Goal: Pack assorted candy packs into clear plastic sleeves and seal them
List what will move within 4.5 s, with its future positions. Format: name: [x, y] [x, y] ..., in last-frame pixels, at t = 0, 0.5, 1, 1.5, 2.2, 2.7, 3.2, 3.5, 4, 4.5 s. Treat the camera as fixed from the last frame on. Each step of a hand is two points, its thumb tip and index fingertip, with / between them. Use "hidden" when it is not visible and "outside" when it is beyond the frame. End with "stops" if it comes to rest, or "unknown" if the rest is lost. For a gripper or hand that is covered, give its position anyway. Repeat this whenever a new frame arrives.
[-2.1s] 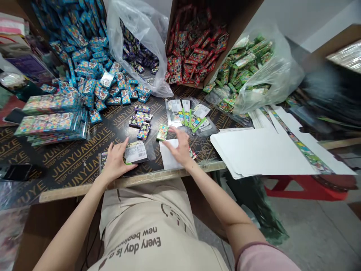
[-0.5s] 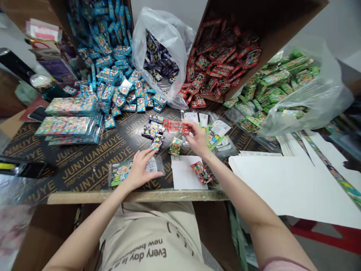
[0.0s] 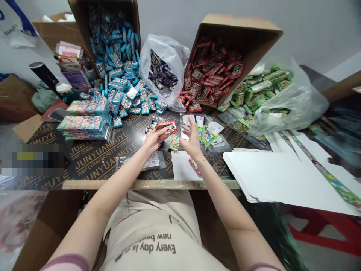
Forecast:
clear sleeve with printed card: [141, 162] [141, 162] [141, 162] [145, 161] [140, 164] [140, 164] [140, 164] [144, 166] [157, 146] [160, 154]
green candy pack: [175, 143] [175, 143] [175, 143] [175, 143] [167, 149] [155, 165] [168, 158] [165, 166] [157, 133] [158, 145]
red candy pack: [168, 131] [166, 150] [172, 153] [164, 158] hidden hidden hidden hidden hidden hidden
red candy pack: [165, 125] [167, 133] stops
left hand: [169, 127]/[166, 125] [167, 151]/[161, 148] [148, 170]/[151, 147] [149, 172]/[147, 143] [165, 160]/[156, 144] [162, 158]/[154, 145] [148, 173]/[148, 151] [145, 177]/[150, 149] [159, 145]/[148, 128] [149, 139]/[157, 141]
right hand: [179, 133]/[189, 113] [167, 157]/[168, 138] [170, 163]/[173, 145] [161, 174]/[170, 145] [165, 157]/[170, 136] [158, 184]/[160, 151] [167, 166]/[169, 147] [165, 178]/[163, 151] [164, 138]/[173, 114] [163, 138]/[169, 131]

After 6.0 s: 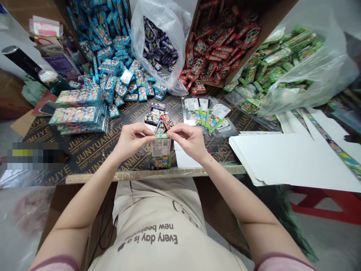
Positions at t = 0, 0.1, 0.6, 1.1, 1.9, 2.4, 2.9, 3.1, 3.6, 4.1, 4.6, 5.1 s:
clear sleeve with printed card: [161, 151] [162, 151] [167, 153] [166, 154] [169, 153] [161, 158] [155, 159] [158, 157] [139, 153] [130, 151] [155, 147] [156, 145]
left hand: [156, 137]/[154, 137] [158, 135]/[155, 136] [163, 141]/[165, 141] [162, 142]/[168, 142] [161, 140]/[163, 143] [159, 140]/[160, 142] [164, 142]/[158, 144] [163, 140]/[163, 138] [133, 143]/[130, 137] [152, 153]/[148, 148] [143, 133]/[143, 126] [148, 127]/[147, 127]
right hand: [167, 134]/[167, 136] [167, 132]/[167, 135] [176, 136]/[169, 134] [180, 140]/[181, 140] [178, 140]/[179, 141] [170, 131]/[174, 132] [161, 139]/[166, 138] [158, 136]/[161, 130] [182, 140]/[183, 139] [182, 141]/[181, 142] stops

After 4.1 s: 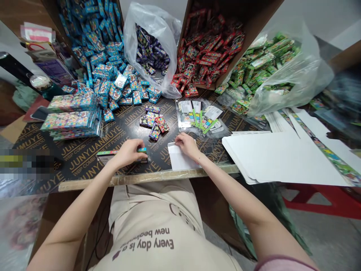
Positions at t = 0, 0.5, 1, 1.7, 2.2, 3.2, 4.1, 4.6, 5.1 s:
clear sleeve with printed card: [123, 155] [146, 149] [149, 149] [150, 150] [153, 154] [152, 154] [152, 156] [153, 155] [155, 155]
left hand: [147, 156]/[143, 151] [137, 136]/[137, 130] [141, 131]/[141, 130] [142, 133]/[142, 137] [149, 139]/[149, 139] [145, 139]/[150, 137] [158, 142]/[160, 132] [161, 139]/[158, 142] [159, 138]/[158, 132]
right hand: [177, 143]/[176, 144] [175, 143]/[175, 143] [176, 143]/[174, 142] [179, 141]/[178, 142] [157, 133]/[163, 125] [154, 133]/[164, 128] [166, 128]/[162, 143] [171, 120]/[166, 141] [165, 129]/[169, 125]

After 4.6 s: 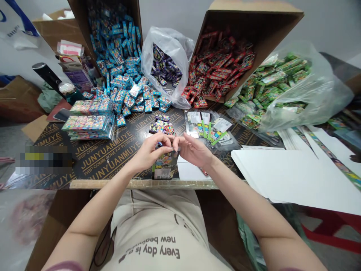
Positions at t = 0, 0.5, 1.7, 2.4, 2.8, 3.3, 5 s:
clear sleeve with printed card: [164, 162] [167, 161] [163, 159] [160, 161] [159, 159] [84, 123] [86, 118]
left hand: [173, 147]/[169, 149] [171, 146]/[170, 140] [162, 148]/[167, 147] [165, 147]/[160, 151] [168, 159]/[163, 150] [94, 128]/[97, 120] [151, 149]/[147, 138]
right hand: [184, 130]/[177, 150] [178, 138]/[182, 135] [182, 136]/[199, 112] [163, 145]/[165, 122] [165, 139]/[168, 127] [178, 147]/[177, 144] [204, 133]/[206, 129]

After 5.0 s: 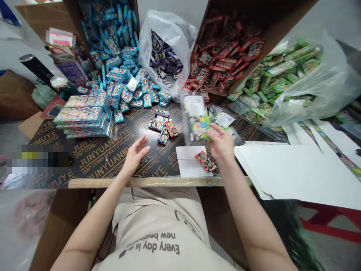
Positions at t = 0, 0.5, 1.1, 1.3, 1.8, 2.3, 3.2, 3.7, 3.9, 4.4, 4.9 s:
clear sleeve with printed card: [196, 118] [161, 159] [131, 150] [145, 162] [159, 171] [158, 167] [167, 153] [169, 156] [168, 158] [167, 163] [166, 165]
left hand: [151, 147]/[148, 136] [153, 154]/[170, 153] [134, 156]/[155, 139] [140, 160]/[159, 149] [164, 179]/[169, 160] [157, 163]/[157, 172] [162, 150]/[161, 147] [160, 137]/[168, 143] [161, 144]/[163, 141] [164, 152]/[162, 150] [163, 160]/[162, 164]
right hand: [208, 130]/[210, 125] [171, 154]/[181, 139] [156, 169]/[160, 163] [169, 158]/[181, 141] [164, 176]/[159, 156] [164, 158]/[161, 153] [170, 150]/[170, 148] [190, 136]/[178, 134] [178, 141]/[177, 140] [175, 151]/[172, 150] [178, 159]/[171, 159]

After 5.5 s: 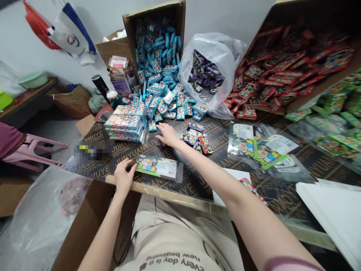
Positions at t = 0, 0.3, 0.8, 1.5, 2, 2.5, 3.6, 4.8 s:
clear sleeve with printed card: [158, 167] [157, 167] [157, 167] [157, 167] [166, 173] [168, 175] [169, 175] [162, 176]
blue candy pack: [152, 126] [152, 126] [171, 159] [205, 179] [198, 182] [200, 183] [200, 181] [193, 182]
left hand: [136, 164]/[133, 161] [146, 169]/[147, 165] [167, 157]/[170, 159] [168, 184]/[177, 160] [179, 187]/[186, 157] [182, 189]/[185, 155] [182, 187]/[186, 158] [182, 189]/[184, 175]
right hand: [156, 136]/[156, 127] [148, 132]/[152, 128] [179, 158]/[177, 146] [199, 188]/[205, 165] [192, 194]/[196, 169] [196, 193]/[196, 167] [199, 193]/[196, 171] [191, 194]/[190, 173]

